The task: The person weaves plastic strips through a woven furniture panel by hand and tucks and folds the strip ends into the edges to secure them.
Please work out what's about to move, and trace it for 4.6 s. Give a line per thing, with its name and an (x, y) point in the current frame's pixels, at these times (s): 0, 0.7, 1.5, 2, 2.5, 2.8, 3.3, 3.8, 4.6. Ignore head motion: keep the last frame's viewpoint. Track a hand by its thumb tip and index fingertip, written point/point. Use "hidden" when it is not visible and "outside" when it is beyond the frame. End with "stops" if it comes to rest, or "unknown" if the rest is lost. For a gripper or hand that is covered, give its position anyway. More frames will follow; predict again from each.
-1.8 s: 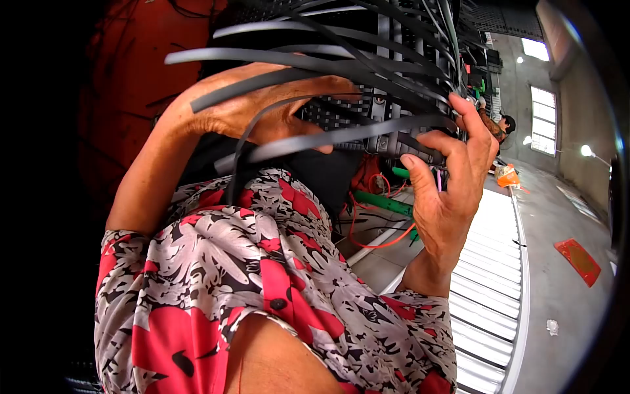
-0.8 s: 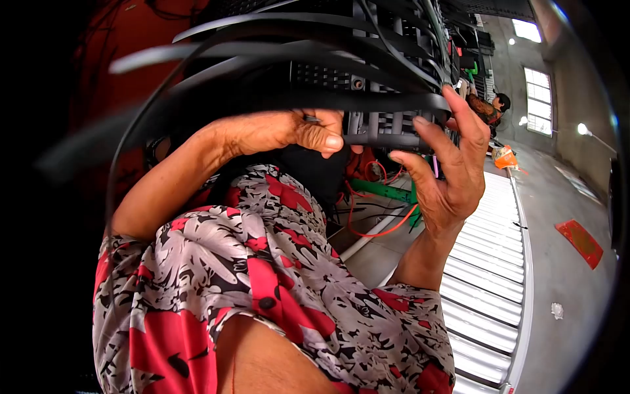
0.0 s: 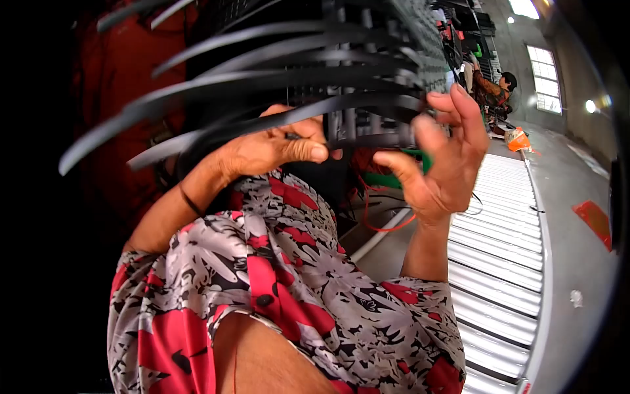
dark woven furniture panel: (379, 69) (430, 48) (426, 46) (426, 46) (426, 46) (426, 46) (426, 46) (426, 46) (366, 44)
dark plastic strip: (187, 163) (233, 160) (284, 159) stops
dark plastic strip: (276, 118) (276, 118) (211, 102) (207, 112) (204, 98) (278, 15) (443, 156) (484, 67) (401, 131)
left hand: (330, 155)/(322, 161) (330, 155)/(318, 109) (338, 117)/(331, 105) (273, 113)/(286, 86) (310, 120)/(331, 135) outside unknown
right hand: (373, 155)/(417, 116) (389, 145)/(432, 120) (377, 146)/(382, 110) (426, 108)/(423, 100) (338, 176)/(336, 116) (440, 143)/(415, 98) unknown

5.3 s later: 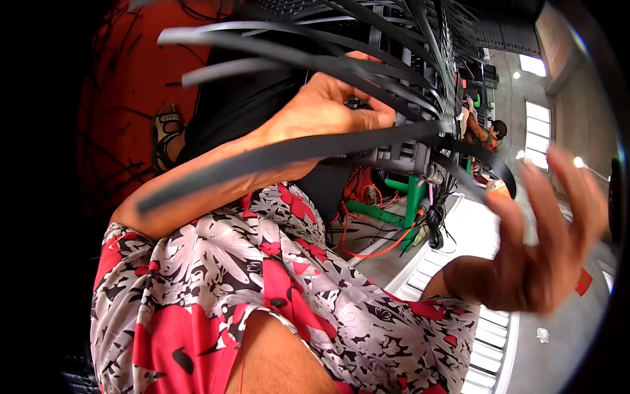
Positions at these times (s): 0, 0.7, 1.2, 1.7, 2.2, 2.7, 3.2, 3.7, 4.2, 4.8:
dark woven furniture panel: (408, 74) (401, 70) (406, 72) (416, 72) (416, 72) (416, 72) (428, 67) (436, 70) (432, 66) (439, 70)
dark plastic strip: (487, 158) (376, 157) (402, 152) (451, 143) (341, 135) hidden hidden hidden hidden hidden
dark plastic strip: hidden hidden hidden hidden (316, 122) (306, 101) (487, 108) (483, 117) (432, 126) (421, 121)
left hand: (394, 124)/(398, 100) (362, 108)/(363, 114) (380, 139)/(373, 126) (373, 160)/(379, 138) (304, 141)/(291, 140) (370, 117)/(365, 109) (404, 97)/(406, 94) (422, 109)/(414, 109) (419, 98)/(414, 97) (424, 103)/(417, 98)
right hand: (513, 198)/(532, 186) (414, 158)/(421, 153) (408, 174)/(414, 170) (396, 179)/(395, 165) (423, 177)/(431, 172) (438, 130)/(452, 124) (583, 135)/(551, 97) (568, 159)/(525, 138) (459, 157)/(465, 152) (459, 133)/(467, 144)

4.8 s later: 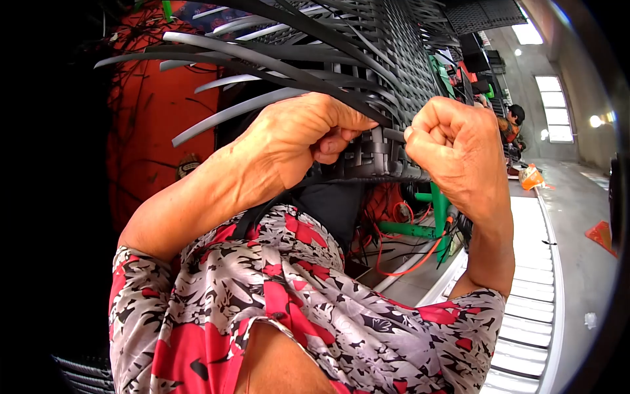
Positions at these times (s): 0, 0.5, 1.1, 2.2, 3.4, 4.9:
dark woven furniture panel: (389, 79) (388, 77) (373, 65) stops
dark plastic strip: (394, 135) (393, 132) (424, 138) (363, 129) hidden hidden
dark plastic strip: hidden hidden hidden hidden (280, 111) (275, 58)
left hand: (370, 121)/(359, 119) (376, 126)/(366, 126) (331, 139)/(321, 142) (340, 127)/(367, 128) (314, 137)/(333, 130) (355, 109)/(355, 121)
right hand: (414, 138)/(427, 145) (413, 135)/(427, 144) (397, 169)/(394, 150) (366, 138)/(369, 138) (368, 124)/(366, 102) (380, 97)/(388, 81)

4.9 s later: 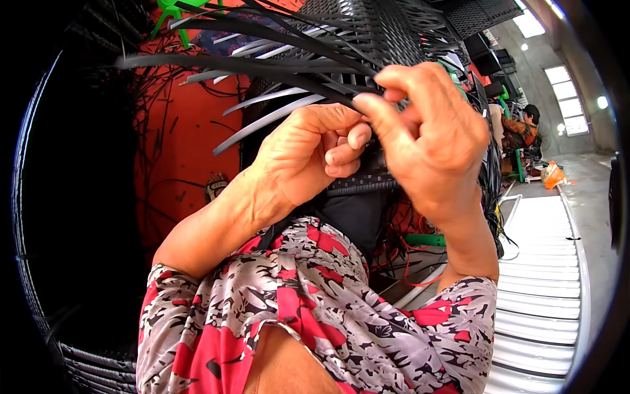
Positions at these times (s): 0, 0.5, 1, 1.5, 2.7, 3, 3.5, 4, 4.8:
dark woven furniture panel: (379, 54) (379, 54) (379, 54) (379, 54) (379, 54) (379, 54) (379, 54) (388, 77) (387, 83)
dark plastic strip: (276, 74) (273, 56) (397, 112) (393, 123) (335, 145) (324, 147) (334, 152) stops
dark plastic strip: hidden hidden hidden hidden hidden (304, 121) (473, 49) (434, 81) (409, 128)
left hand: (354, 113)/(355, 124) (354, 111)/(354, 120) (353, 122)/(361, 135) (345, 99)/(368, 122) (308, 147)/(298, 160) (278, 153)/(283, 149) (315, 149)/(337, 140) (372, 104)/(365, 115) (361, 104)/(358, 106)
right hand: (371, 97)/(375, 81) (354, 105)/(355, 90) (445, 85)/(429, 70) (444, 138)/(452, 126) (389, 149)/(384, 135) (406, 131)/(408, 110) (398, 91)/(401, 77) (442, 95)/(436, 93) (444, 137)/(472, 149)

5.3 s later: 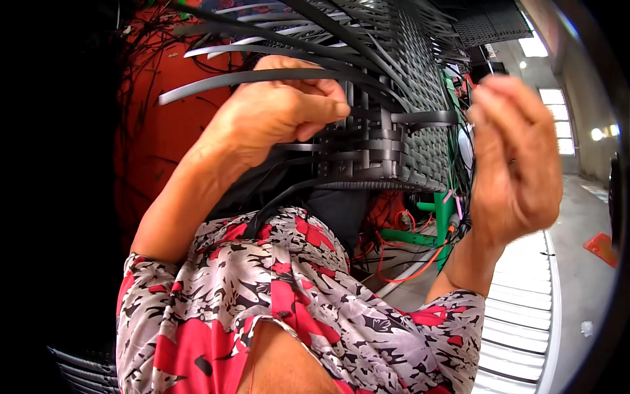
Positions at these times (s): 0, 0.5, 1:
dark plastic strip: (423, 118) (340, 137) hidden
left hand: (344, 110)/(339, 112) (311, 121)/(327, 125) (329, 110)/(343, 128)
right hand: (465, 98)/(481, 77) (373, 123)/(373, 103) (412, 137)/(391, 117)

